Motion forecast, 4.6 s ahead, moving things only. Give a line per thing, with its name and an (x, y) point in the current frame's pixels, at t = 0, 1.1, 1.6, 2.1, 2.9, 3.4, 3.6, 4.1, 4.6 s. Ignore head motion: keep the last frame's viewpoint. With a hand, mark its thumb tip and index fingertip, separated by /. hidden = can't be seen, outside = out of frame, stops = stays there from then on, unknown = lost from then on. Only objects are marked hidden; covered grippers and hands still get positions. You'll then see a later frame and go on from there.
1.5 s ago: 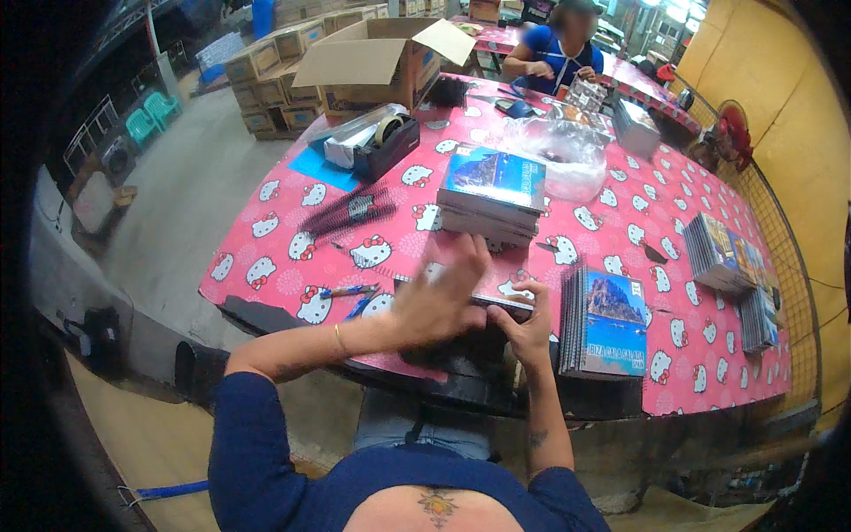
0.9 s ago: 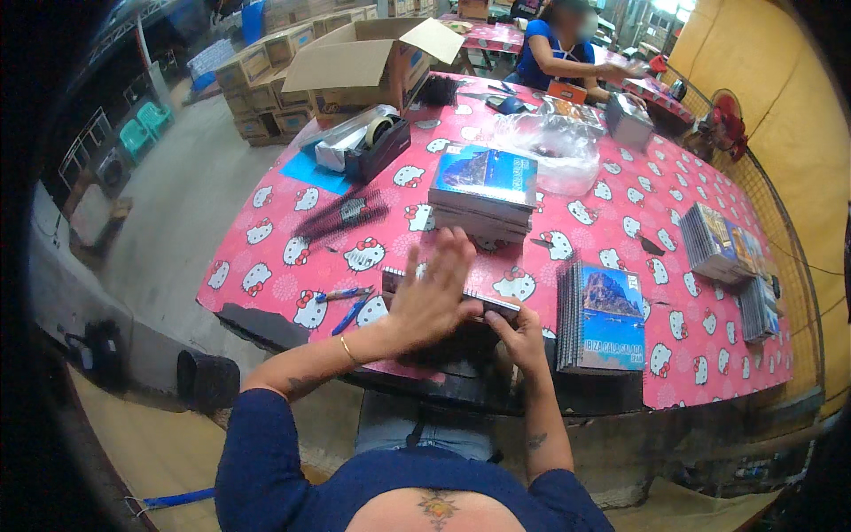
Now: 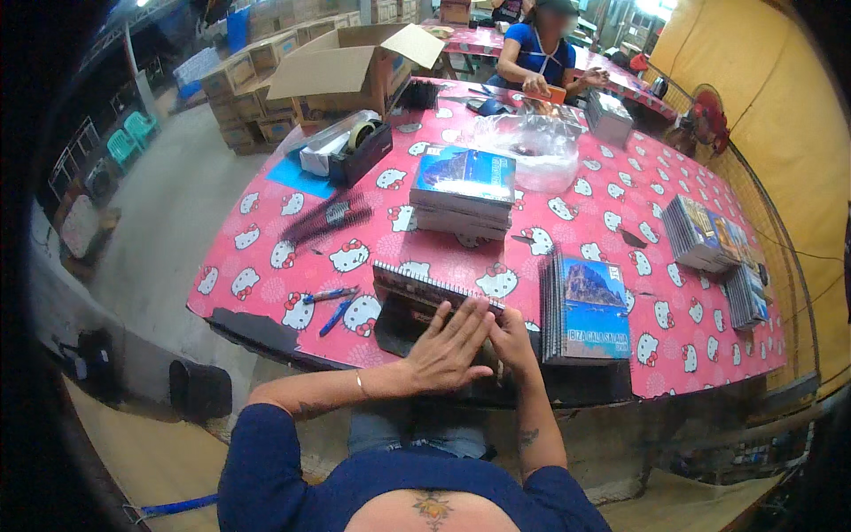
blue-handled pliers: (339, 302) (355, 314) (375, 320) (352, 311) (318, 295) stops
blue seascape notebook: (436, 298) (453, 311) (454, 314) (456, 313) (594, 310) stops
blue seascape notebook: (465, 176) (465, 176) (465, 176) (465, 176) (477, 173) (513, 254) (520, 304) (456, 312) (463, 313)
black spiral coil: (439, 285) (458, 296) (458, 303) (456, 300) (563, 309) stops
left hand: (493, 356)/(487, 297) (354, 305)/(366, 299) (370, 307)/(393, 317) (361, 312)/(369, 289) (446, 204)/(450, 188) (478, 222)/(498, 209) (488, 284)/(509, 268) (431, 310)/(433, 279) (350, 223)/(349, 209)
right hand: (481, 315)/(473, 300) (425, 288)/(428, 270) (418, 296)/(422, 287) (453, 306)/(456, 286) (617, 295)/(641, 289) (538, 298)/(558, 273) (520, 337)/(529, 321) (480, 336)/(506, 305) (504, 317)/(529, 291)

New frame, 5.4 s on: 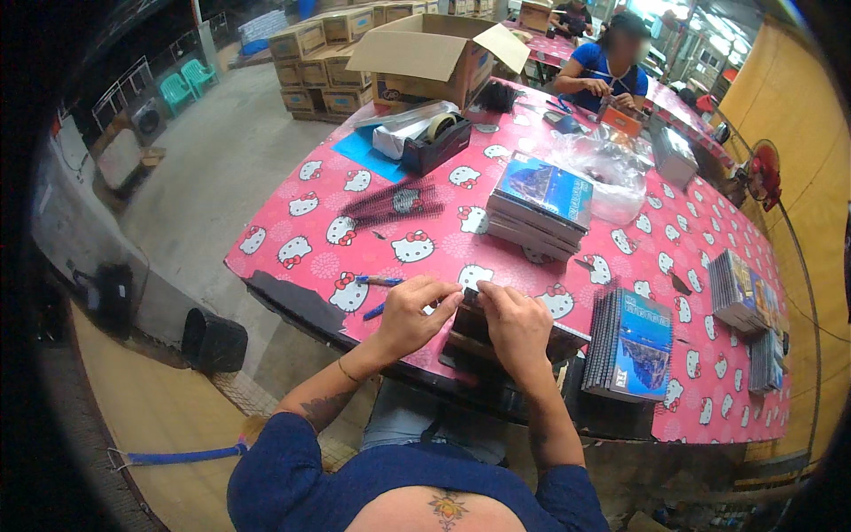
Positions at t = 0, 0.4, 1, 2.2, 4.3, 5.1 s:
blue-handled pliers: (379, 290) (379, 290) (379, 290) (379, 290) (400, 288) (451, 305)
black spiral coil: (423, 295) (428, 278) (441, 277) (466, 286) (528, 315) (529, 312)
left hand: (457, 297)/(456, 291) (467, 301)/(464, 285) (484, 331)/(482, 278) (502, 348)/(514, 297) (402, 292)/(395, 274) (450, 319)/(452, 297)
right hand: (483, 299)/(485, 290) (482, 302)/(484, 292) (507, 311)/(504, 295) (545, 341)/(565, 313) (473, 340)/(479, 313) (481, 299)/(488, 288)

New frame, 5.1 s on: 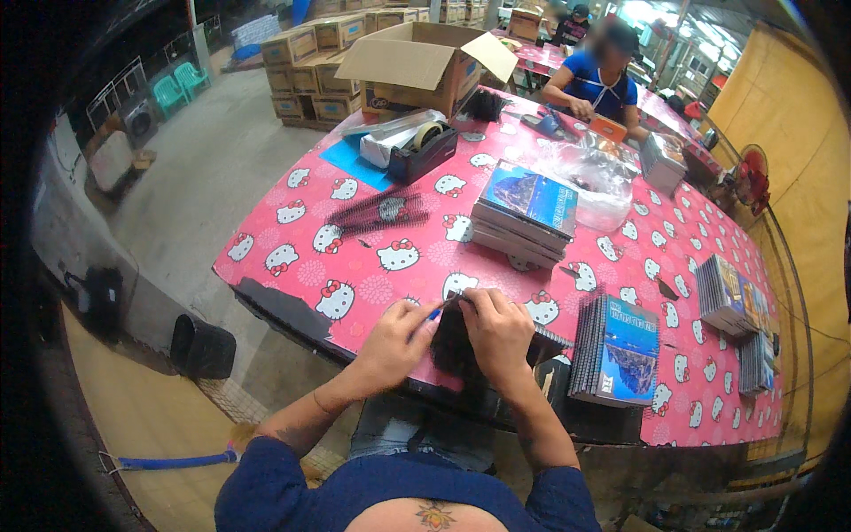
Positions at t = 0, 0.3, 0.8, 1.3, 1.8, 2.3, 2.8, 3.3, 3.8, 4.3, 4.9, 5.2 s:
blue-handled pliers: (433, 313) (380, 300) (369, 300) stops
blue seascape notebook: (505, 332) (501, 327) (640, 313) (627, 351) (623, 350) stops
blue seascape notebook: (528, 198) (528, 198) (528, 198) (528, 198) (528, 198) (528, 195) (551, 290) (552, 312) (494, 320) (504, 328) stops
black spiral coil: (512, 319) (506, 314) (595, 292) (595, 342) (594, 343) (600, 339) stops
black spiral coil: hidden hidden hidden hidden hidden hidden hidden hidden hidden (378, 210) (404, 294) (407, 292)
left hand: (433, 326)/(435, 304) (383, 308)/(383, 284) (617, 299)/(629, 269) (612, 341)/(609, 311) (641, 306)/(615, 300) (524, 219)/(532, 204) (547, 268)/(565, 254) (545, 298)/(566, 286) (460, 289)/(454, 257) (398, 216)/(396, 208) (434, 301)/(438, 285) (435, 294)/(432, 292)
right hand: (464, 306)/(470, 295) (564, 334)/(585, 310) (643, 393)/(648, 382) (650, 398)/(659, 388) (609, 372)/(609, 364) (584, 359)/(605, 347) (569, 331)/(579, 309) (559, 342)/(568, 330) (516, 345)/(540, 318) (540, 341)/(567, 316) (462, 302)/(464, 293) (462, 302)/(466, 293)

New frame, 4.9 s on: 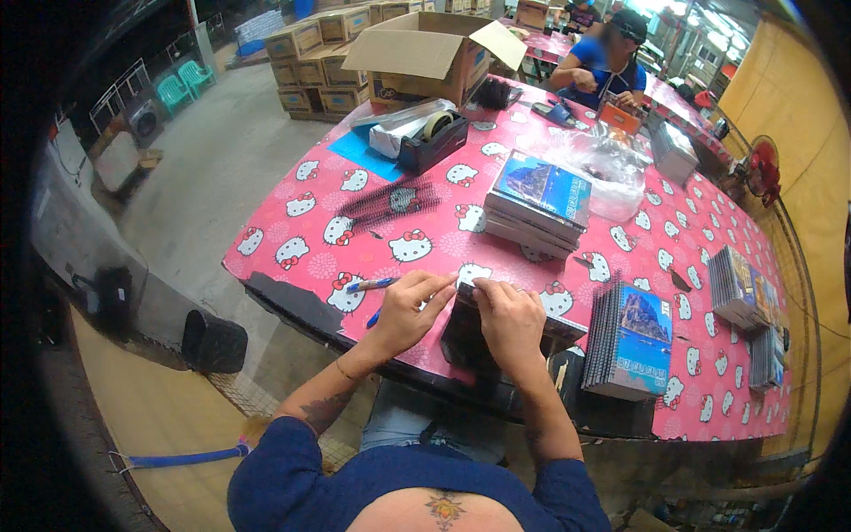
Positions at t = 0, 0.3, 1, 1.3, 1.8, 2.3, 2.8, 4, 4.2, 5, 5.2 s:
dark wooden binding stand: (479, 348) (479, 348) (479, 348) (479, 348) (479, 348) (479, 348) (479, 348) (479, 348) (479, 348) (516, 364) (503, 341)
blue seascape notebook: (519, 322) (521, 322) (519, 319) (520, 323) (519, 317) (521, 320) (512, 314) (496, 302) (497, 299) (525, 334) (529, 322)
black spiral coil: (419, 286) (421, 284) (439, 270) (447, 275) (462, 275) (493, 297) (509, 300) (498, 288) (498, 289) (525, 325) (536, 307)
left hand: (449, 293)/(453, 276) (449, 286)/(447, 283) (480, 340)/(471, 287) (471, 350)/(471, 302) (482, 344)/(492, 295) (489, 366)/(508, 321) (495, 377)/(514, 327) (520, 348)/(532, 294) (522, 350)/(535, 298) (452, 294)/(448, 270) (395, 297)/(390, 276)
right hand: (477, 294)/(479, 284) (478, 293)/(481, 284) (500, 303)/(498, 288) (513, 308)/(508, 288) (513, 312)/(511, 295) (548, 322)/(581, 286) (537, 320)/(553, 308) (523, 327)/(520, 312) (524, 324)/(521, 306) (464, 352)/(466, 329) (471, 323)/(478, 297)

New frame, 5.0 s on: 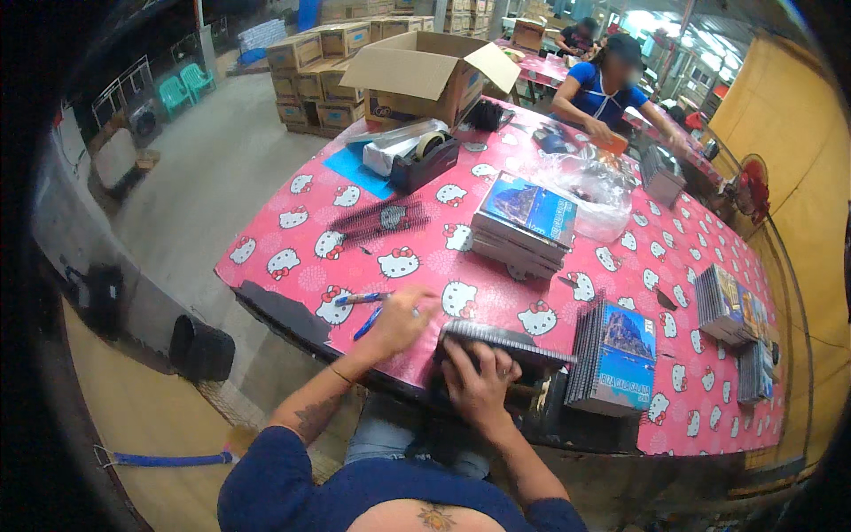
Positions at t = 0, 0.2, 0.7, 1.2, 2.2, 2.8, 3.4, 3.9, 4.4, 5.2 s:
blue-handled pliers: (367, 307) (376, 303) (443, 327) (386, 307) hidden (376, 307) stops
dark wooden binding stand: (499, 379) (483, 359) stops
blue seascape notebook: (508, 350) (511, 338) (515, 338) (531, 312) (629, 355) stops
blue seascape notebook: (528, 209) (528, 209) (528, 209) (528, 209) (528, 214) (563, 324) (507, 328) stops
black spiral coil: (508, 340) (518, 323) (521, 326) (546, 294) (602, 349) stops
black spiral coil: hidden hidden hidden hidden hidden hidden hidden (378, 219) (394, 245) (410, 292)
left hand: (437, 309)/(434, 286) (381, 311)/(378, 291) (430, 312)/(448, 327) (385, 313)/(390, 295) (515, 238)/(524, 230) (560, 310)/(575, 298) (472, 314)/(472, 280) (395, 230)/(392, 226) (440, 242)/(442, 226) (436, 303)/(440, 290)
right hand: (448, 366)/(450, 344) (455, 338)/(462, 313) (474, 306)/(482, 296) (555, 324)/(565, 303) (535, 351)/(555, 325) (559, 354)/(572, 339) (528, 347)/(555, 327) (524, 345)/(544, 326) (463, 317)/(469, 300) (462, 305)/(465, 297)

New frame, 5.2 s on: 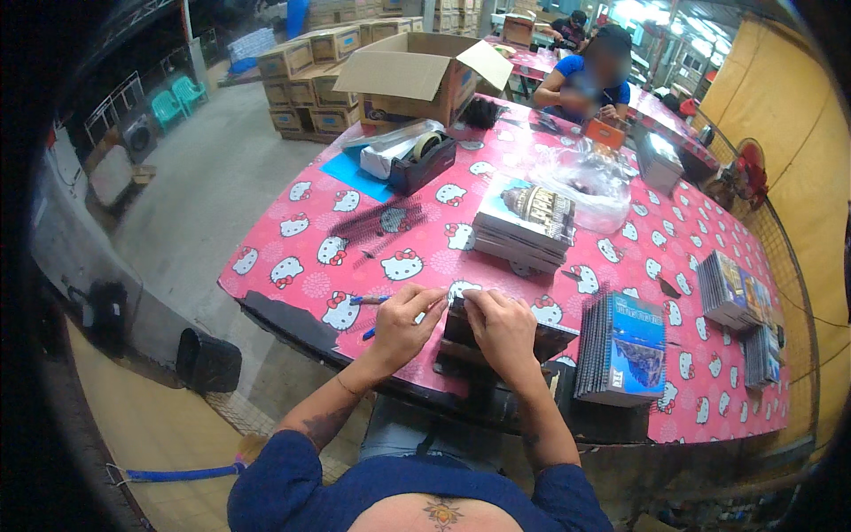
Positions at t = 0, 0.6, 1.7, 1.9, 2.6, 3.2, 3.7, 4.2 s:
dark wooden binding stand: (476, 356) (476, 356) (476, 356) (476, 356) (476, 356) (476, 356) (476, 356) (486, 340)
blue seascape notebook: (515, 330) (512, 329) (508, 332) (506, 327) (508, 328) (492, 314) (490, 311) (511, 326)
black spiral coil: (415, 295) (435, 293) (439, 297) (453, 295) (499, 314) (483, 303) (481, 301) (509, 327)
left hand: (442, 304)/(445, 292) (459, 309)/(459, 296) (482, 367)/(491, 319) (495, 341)/(500, 292) (500, 340)/(515, 290) (499, 367)/(516, 317) (512, 376)/(531, 329) (484, 343)/(487, 323)
right hand: (468, 305)/(470, 297) (491, 315)/(490, 304) (520, 329)/(514, 312) (521, 330)/(518, 307) (521, 337)/(550, 308) (515, 336)/(512, 320) (516, 337)/(511, 321) (489, 376)/(507, 357)

